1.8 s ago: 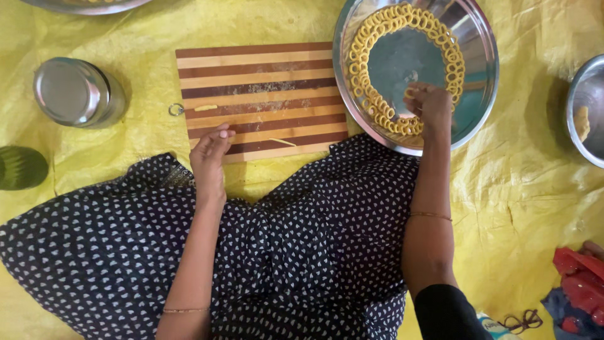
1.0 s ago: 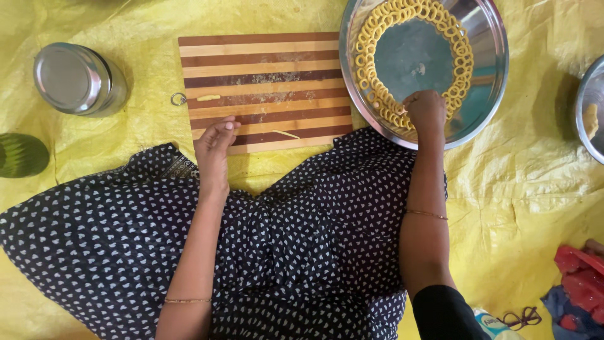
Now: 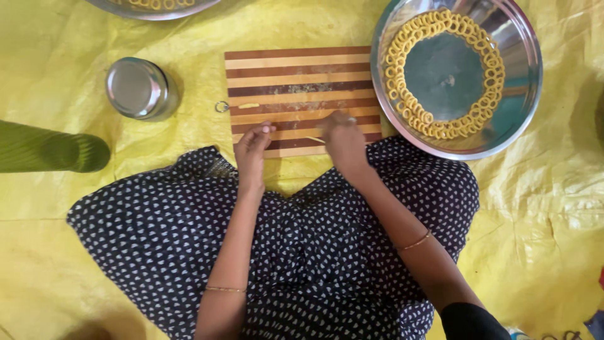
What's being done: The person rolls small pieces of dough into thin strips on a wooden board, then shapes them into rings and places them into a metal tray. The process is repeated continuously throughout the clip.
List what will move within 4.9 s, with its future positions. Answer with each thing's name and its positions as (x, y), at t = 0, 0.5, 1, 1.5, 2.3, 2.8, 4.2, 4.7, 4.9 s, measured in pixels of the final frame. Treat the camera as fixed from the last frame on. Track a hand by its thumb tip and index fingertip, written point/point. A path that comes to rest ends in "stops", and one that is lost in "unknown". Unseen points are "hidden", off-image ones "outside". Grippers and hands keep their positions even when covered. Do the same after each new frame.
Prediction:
short yellow dough piece: (248, 106) (279, 126) (308, 146) hidden hidden (314, 95) (313, 95) hidden hidden
thin yellow dough strip: (316, 140) (316, 140) (314, 147) hidden hidden (324, 110) (321, 114) (316, 113) (315, 112)
left hand: (267, 130)/(269, 126) (247, 135)/(242, 127) (265, 140)/(267, 135) (269, 140)/(272, 136) (291, 154)/(268, 122) stops
right hand: (326, 132)/(319, 126) (249, 112)/(245, 104) (318, 154)/(312, 143) (315, 164)/(306, 138) (295, 127)/(315, 103) (310, 43)/(332, 17) (306, 40)/(327, 16) (292, 96)/(306, 64) (292, 116)/(306, 86)

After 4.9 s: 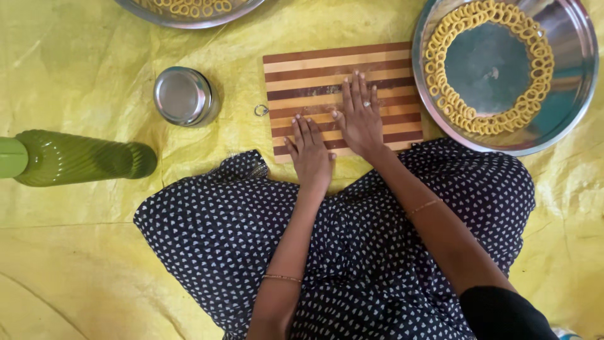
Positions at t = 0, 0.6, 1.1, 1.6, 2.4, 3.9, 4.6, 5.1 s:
thin yellow dough strip: (352, 101) (347, 100) hidden hidden hidden (338, 130) (337, 120) (348, 118)
right hand: (333, 110)/(347, 79) (345, 47)/(364, 20) (346, 75)/(365, 48) (333, 116)/(350, 89) (338, 80)/(354, 53) (339, 102)/(355, 75) (337, 75)/(356, 46) (337, 102)/(354, 74)

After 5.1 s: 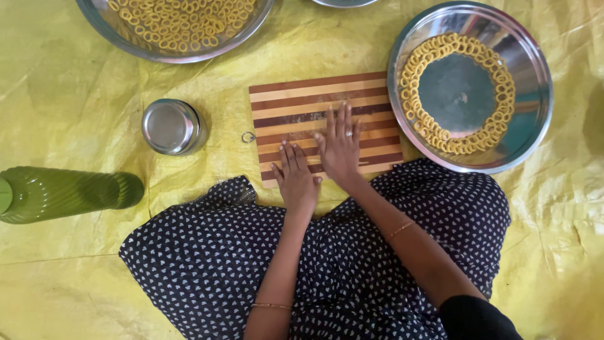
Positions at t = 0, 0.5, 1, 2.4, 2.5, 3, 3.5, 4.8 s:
thin yellow dough strip: (328, 145) (339, 143) hidden (323, 165) (320, 164) (328, 158) (330, 149) (323, 163)
left hand: (319, 177)/(294, 145) (319, 179)/(290, 144) (316, 176)/(287, 142) (301, 161)/(299, 143) (303, 163)/(304, 146) (313, 161)/(320, 156) (319, 165)/(322, 162) (317, 168)/(318, 166)
right hand: (317, 132)/(331, 106) (300, 90)/(317, 63) (291, 133)/(303, 104) (336, 166)/(337, 162) (336, 164)/(336, 162) (335, 159)/(328, 153) (342, 156)/(338, 148) (333, 164)/(331, 150)

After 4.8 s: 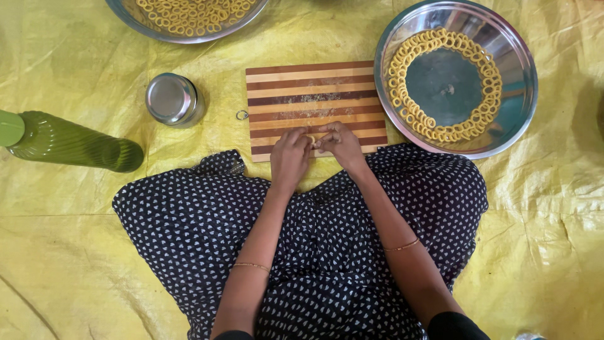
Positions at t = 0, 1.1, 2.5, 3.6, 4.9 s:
thin yellow dough strip: (312, 141) (325, 123) stops
small yellow dough ring: hidden (304, 139) (303, 140) (434, 119) (439, 123)
left hand: (306, 144)/(307, 143) (300, 135)/(306, 141) (296, 134)/(305, 138) (289, 129)/(294, 129) (290, 131)/(296, 130)
right hand: (322, 143)/(322, 130) (334, 132)/(333, 119) (311, 140)/(305, 135) (440, 117)/(439, 112) (442, 119)/(440, 114)

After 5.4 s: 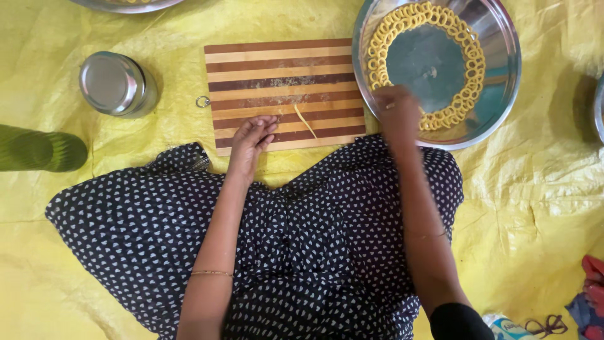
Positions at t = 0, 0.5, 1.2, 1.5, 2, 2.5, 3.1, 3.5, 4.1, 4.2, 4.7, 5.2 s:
thin yellow dough strip: (305, 121) (291, 131) hidden hidden hidden (293, 134) (287, 129) (285, 127) (276, 125) stops
left hand: (261, 121)/(268, 119) (266, 125)/(270, 121) (269, 138)/(243, 107) (270, 142)/(235, 101) (267, 140)/(236, 100) (268, 128)/(267, 111) (283, 133)/(287, 129) (282, 134)/(285, 127) (280, 131)/(282, 127) (279, 130)/(282, 127) (274, 127)/(277, 122) (273, 126)/(275, 122)
right hand: (379, 102)/(376, 96) (306, 128)/(307, 125) (286, 103)/(305, 77) (291, 80)/(311, 54) (283, 100)/(303, 75) (311, 134)/(308, 124) (302, 126)/(301, 119) (297, 133)/(293, 119) (293, 135)/(294, 112) (293, 135)/(293, 115) (283, 134)/(282, 127) (285, 133)/(282, 124)

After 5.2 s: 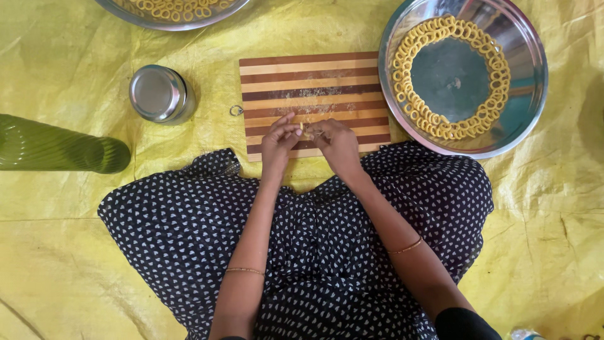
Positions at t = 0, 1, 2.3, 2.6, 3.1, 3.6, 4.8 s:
thin yellow dough strip: (303, 127) (307, 131) (294, 128) (294, 127) (298, 128) (302, 133) (450, 117)
left hand: (301, 132)/(302, 128) (306, 139)/(306, 131) (292, 131)/(294, 130) (293, 130)/(296, 128) (295, 132)/(298, 129) (294, 130)/(301, 133) (285, 127)/(291, 127)
right hand: (312, 138)/(310, 130) (313, 133)/(313, 128) (324, 136)/(323, 129) (322, 136)/(322, 129) (322, 134)/(323, 131) (315, 132)/(308, 124) (458, 115)/(458, 112)

